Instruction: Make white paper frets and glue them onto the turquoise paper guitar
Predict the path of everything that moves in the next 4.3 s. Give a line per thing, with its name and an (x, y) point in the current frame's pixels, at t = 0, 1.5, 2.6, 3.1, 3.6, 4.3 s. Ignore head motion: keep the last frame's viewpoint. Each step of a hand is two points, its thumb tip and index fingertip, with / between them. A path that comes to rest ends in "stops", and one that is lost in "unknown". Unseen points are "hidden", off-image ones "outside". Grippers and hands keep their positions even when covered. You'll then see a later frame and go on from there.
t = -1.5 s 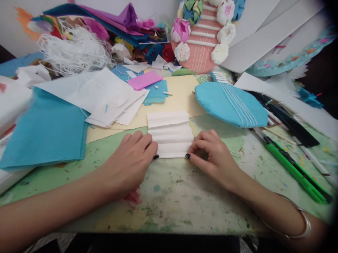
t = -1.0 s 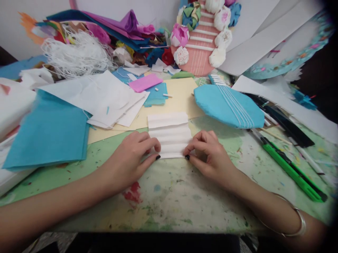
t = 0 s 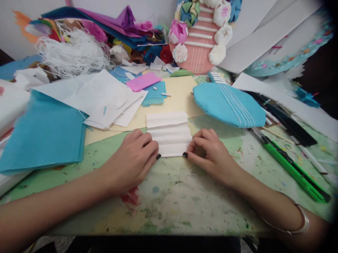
creased white paper sheet: (169, 135) (170, 133) (218, 156) (207, 166) (210, 167) (210, 168)
left hand: (153, 154)/(149, 160) (155, 161)/(161, 161) (191, 167)/(185, 166) (177, 179)/(171, 176) (176, 168)/(174, 176) (174, 175)/(173, 180)
right hand: (186, 153)/(188, 157) (190, 152)/(183, 155) (214, 188)/(209, 192) (192, 202)/(189, 205) (195, 201)/(192, 204) (197, 207)/(190, 207)

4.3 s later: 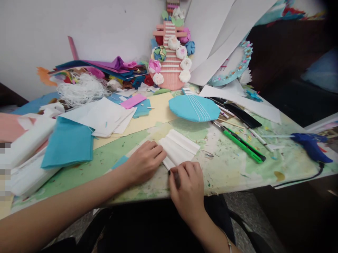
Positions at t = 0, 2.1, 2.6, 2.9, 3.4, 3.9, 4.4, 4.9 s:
creased white paper sheet: (178, 149) (180, 150) (179, 149) (178, 149) (178, 139) stops
blue hot glue gun: (311, 145) hidden hidden hidden (174, 142) (169, 143) stops
left hand: (154, 158)/(155, 163) (162, 183)/(162, 162) (162, 184)/(161, 160) (159, 187)/(160, 161) (158, 188)/(161, 161) stops

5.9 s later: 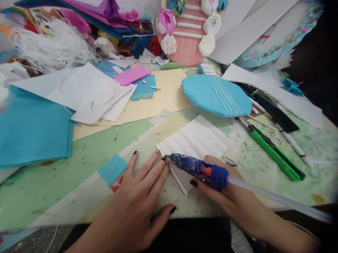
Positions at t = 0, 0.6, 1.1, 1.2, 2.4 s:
creased white paper sheet: (194, 146) (193, 150) (194, 152) (194, 152) (197, 153)
blue hot glue gun: (202, 169) (212, 184) (224, 205) (226, 208) (238, 233)
left hand: (161, 205)/(169, 168) (162, 205)/(169, 169) (164, 202)/(169, 169) (165, 200)/(169, 169) (171, 192)/(173, 170)
right hand: (194, 180)/(197, 185) (205, 193)/(206, 200) (222, 217)/(232, 232) (223, 219)/(232, 234) (234, 236)/(234, 244)

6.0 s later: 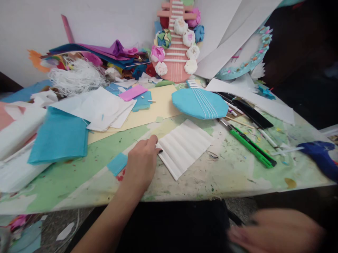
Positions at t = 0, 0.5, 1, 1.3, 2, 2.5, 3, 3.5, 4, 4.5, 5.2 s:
creased white paper sheet: (184, 148) (184, 144) (166, 118) (163, 82) (153, 103) (147, 103) (153, 106) (153, 109) (152, 110) (153, 111) (155, 111)
left hand: (151, 148)/(152, 147) (135, 139)/(133, 138) (111, 106)/(113, 125) (141, 91)/(137, 101) (149, 115)/(153, 117) (144, 111)/(145, 111) (147, 115)/(150, 114) (151, 120)/(154, 120) (148, 118)/(151, 116) (150, 119)/(152, 117) (138, 114)/(138, 113)

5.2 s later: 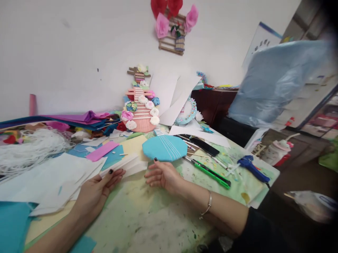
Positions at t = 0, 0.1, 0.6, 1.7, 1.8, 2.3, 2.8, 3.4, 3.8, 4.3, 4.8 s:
creased white paper sheet: (127, 166) (128, 163) (110, 157) (111, 162) (117, 165) (120, 160) (128, 151) (118, 149) (121, 151) stops
turquoise paper guitar: (165, 148) (165, 147) (174, 132) (127, 161) stops
gold-handled scissors: hidden hidden (157, 149) (160, 149) (159, 150) (166, 140) (171, 141) (149, 172) stops
left hand: (109, 174)/(109, 174) (105, 172)/(107, 171) (86, 165)/(85, 162) (92, 162)/(91, 153) (100, 162)/(98, 156) (107, 145)/(102, 141) (117, 137)/(112, 130) (109, 138)/(106, 137) (115, 141)/(113, 139) (118, 141)/(116, 140) (119, 141)/(116, 141)
right hand: (151, 159)/(146, 168) (163, 158)/(157, 164) (186, 144)/(186, 144) (158, 153)/(160, 149) (158, 153)/(160, 152) (164, 147)/(165, 139) (159, 139)/(159, 142) (134, 182)/(139, 184) (133, 182)/(138, 186) (133, 181)/(138, 185) (134, 178)/(138, 183)

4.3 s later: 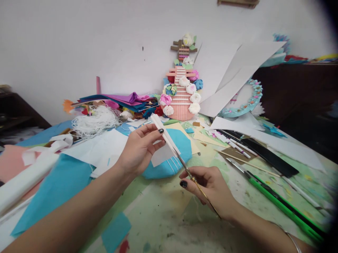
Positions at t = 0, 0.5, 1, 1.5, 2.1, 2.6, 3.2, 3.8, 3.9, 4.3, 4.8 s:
creased white paper sheet: (164, 143) (165, 143) (168, 143) (170, 144) (172, 144) (173, 142) (174, 141) stops
left hand: (161, 130)/(158, 129) (162, 131)/(159, 130) (164, 133)/(162, 131) (168, 137)/(164, 136) (170, 139)/(166, 139) (174, 143)/(168, 139) (176, 146)/(169, 138) (179, 149)/(172, 141) (180, 149)/(172, 142) (180, 150)/(173, 143) (181, 151)/(174, 144)
right hand: (175, 186)/(178, 189) (176, 182)/(178, 186) (177, 180)/(178, 186) (177, 179)/(177, 185) (177, 180)/(178, 184) (176, 180)/(178, 185) (175, 181)/(187, 182) (175, 182)/(196, 172) (175, 181)/(197, 174) (175, 180)/(196, 174) (174, 183)/(199, 178)

